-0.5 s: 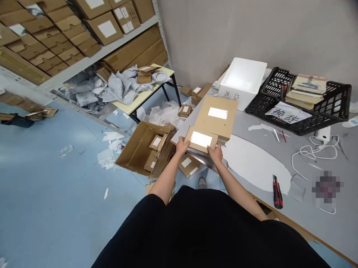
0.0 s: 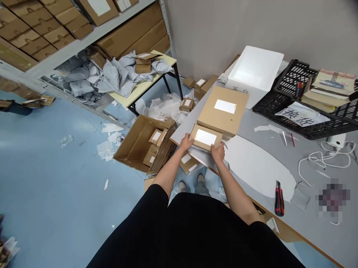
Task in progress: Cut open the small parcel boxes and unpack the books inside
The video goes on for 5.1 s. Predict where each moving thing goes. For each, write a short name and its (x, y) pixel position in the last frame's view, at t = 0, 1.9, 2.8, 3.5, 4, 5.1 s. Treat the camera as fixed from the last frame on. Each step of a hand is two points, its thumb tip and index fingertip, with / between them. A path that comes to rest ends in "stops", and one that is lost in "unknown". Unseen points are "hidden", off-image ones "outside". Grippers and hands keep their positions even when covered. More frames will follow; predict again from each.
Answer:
small taped cardboard parcel box: (155, 188) (155, 188) (158, 186) (133, 194) (128, 182) (227, 143)
left hand: (193, 140)/(191, 135) (138, 210)/(137, 210) (159, 194)/(160, 196) (130, 208)/(131, 209) (120, 198)/(120, 198) (211, 144)/(208, 141)
right hand: (212, 144)/(219, 141) (143, 188)/(140, 184) (160, 182)/(158, 176) (138, 190)/(138, 181) (137, 181)/(139, 168) (237, 155)/(245, 149)

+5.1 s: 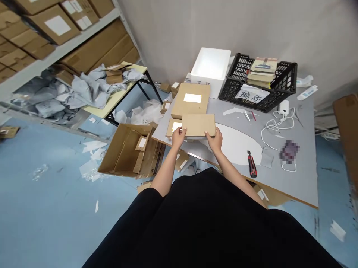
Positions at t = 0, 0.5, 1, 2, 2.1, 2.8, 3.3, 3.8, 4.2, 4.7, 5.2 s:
small taped cardboard parcel box: (199, 126) (227, 132) (231, 140) (232, 141) (232, 141) (232, 141) (236, 141) (232, 146) (232, 147) (233, 146) (235, 145)
left hand: (185, 128)/(184, 128) (213, 131)/(211, 130) (221, 138)/(219, 136) (213, 135)/(213, 135) (214, 135)/(214, 135) (217, 140)/(218, 136) (223, 133)/(221, 133) (222, 136)/(220, 140) (218, 142)/(219, 140) (218, 144)/(219, 140) (221, 139)/(220, 141)
right hand: (206, 132)/(213, 127) (233, 140)/(241, 138) (238, 147)/(246, 145) unknown

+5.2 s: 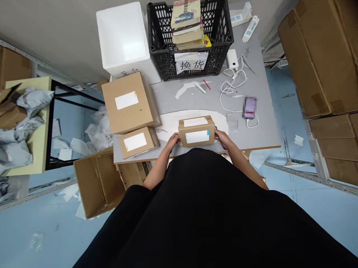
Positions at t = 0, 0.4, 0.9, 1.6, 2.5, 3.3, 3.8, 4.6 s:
left hand: (180, 134)/(182, 136) (181, 133)/(183, 139) (181, 136)/(183, 138) (182, 134)/(183, 132) (180, 135)/(181, 137) (179, 132)/(184, 132) (181, 134)/(183, 143) (187, 137)/(177, 132)
right hand: (213, 129)/(211, 132) (211, 132)/(209, 137) (211, 134)/(207, 135) (214, 129)/(212, 133) (212, 132)/(212, 136) (208, 138)/(208, 129) (209, 134)/(208, 137) (212, 134)/(207, 137)

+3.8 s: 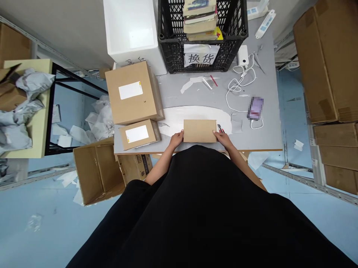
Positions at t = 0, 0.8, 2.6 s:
left hand: (184, 130)/(185, 139) (190, 133)/(181, 128) (185, 126)/(186, 123)

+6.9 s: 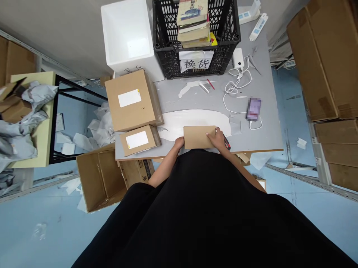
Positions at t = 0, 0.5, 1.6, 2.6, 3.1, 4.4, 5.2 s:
red and black utility knife: (227, 143) hidden hidden (207, 129) (192, 132) (192, 131) (202, 131)
left hand: (186, 139)/(187, 140) (184, 134)/(185, 139) (183, 135)/(183, 129) (189, 139)/(183, 124) stops

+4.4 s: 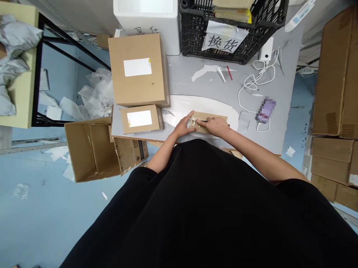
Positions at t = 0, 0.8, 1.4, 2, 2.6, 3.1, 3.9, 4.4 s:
red and black utility knife: (205, 121) (215, 123) (236, 128) (240, 133) (238, 138) (237, 139) (235, 144) (229, 134)
left hand: (196, 130)/(194, 111) (196, 131)/(193, 112) (196, 131)/(193, 112) (198, 131)/(195, 112) (216, 137)/(216, 116) (216, 136)/(215, 116) (216, 134)/(214, 115) (193, 111)/(193, 108)
right hand: (206, 125)/(196, 120) (217, 128)/(207, 122) (240, 134)/(228, 125) (241, 136)/(236, 128) (236, 134)/(233, 126) (234, 136)/(232, 128) (234, 140)/(234, 133) (229, 137)/(230, 130)

